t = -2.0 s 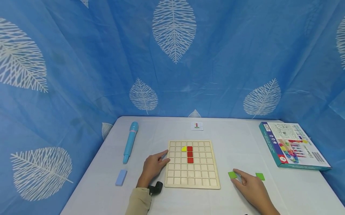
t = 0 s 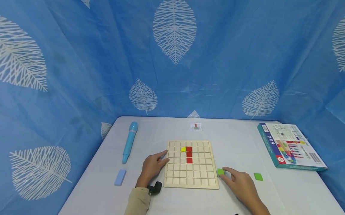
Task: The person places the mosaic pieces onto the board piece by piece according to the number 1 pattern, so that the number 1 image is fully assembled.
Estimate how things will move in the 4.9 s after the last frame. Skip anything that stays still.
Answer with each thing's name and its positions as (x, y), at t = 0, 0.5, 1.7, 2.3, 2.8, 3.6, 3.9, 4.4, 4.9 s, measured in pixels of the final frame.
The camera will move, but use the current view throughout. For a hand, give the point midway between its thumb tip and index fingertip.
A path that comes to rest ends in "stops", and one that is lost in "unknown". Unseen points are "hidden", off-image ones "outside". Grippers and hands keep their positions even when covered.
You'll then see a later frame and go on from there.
green square mosaic tile: (220, 172) (213, 167) (190, 167) (184, 166) stops
right hand: (223, 173) (215, 169) (191, 168) (185, 167) (184, 167) (185, 167) (190, 168) (206, 173) (225, 177)

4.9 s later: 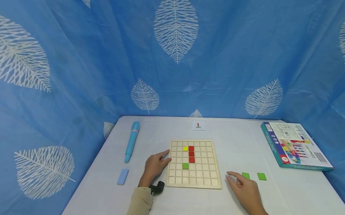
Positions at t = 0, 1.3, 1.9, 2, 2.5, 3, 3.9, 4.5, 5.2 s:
green square mosaic tile: (246, 176) (246, 176) (246, 176) (245, 176) (245, 176) (243, 175) (225, 172) (207, 170) (195, 166)
right hand: (228, 177) (252, 179) (251, 179) (250, 178) (250, 178) (247, 177) (227, 174) (210, 172) (197, 168)

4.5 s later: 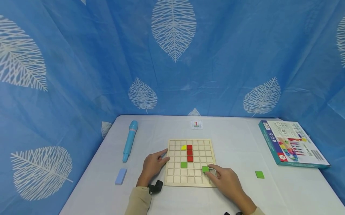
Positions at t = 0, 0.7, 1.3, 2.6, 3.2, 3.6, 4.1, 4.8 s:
green square mosaic tile: (205, 169) (193, 165) stops
right hand: (208, 171) (195, 167) (193, 166) (214, 165) (238, 166) (257, 170) (264, 173) (262, 175)

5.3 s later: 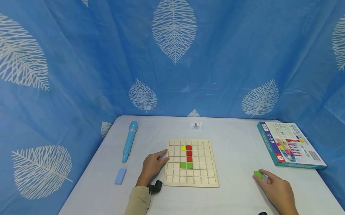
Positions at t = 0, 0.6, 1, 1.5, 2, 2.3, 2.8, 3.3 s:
green square mosaic tile: (258, 174) (251, 172) (243, 165) (227, 160) (212, 160) (205, 163) (197, 165) (196, 165)
right hand: (261, 175) (254, 173) (245, 166) (227, 161) (213, 161) (205, 163) (196, 167) (196, 167)

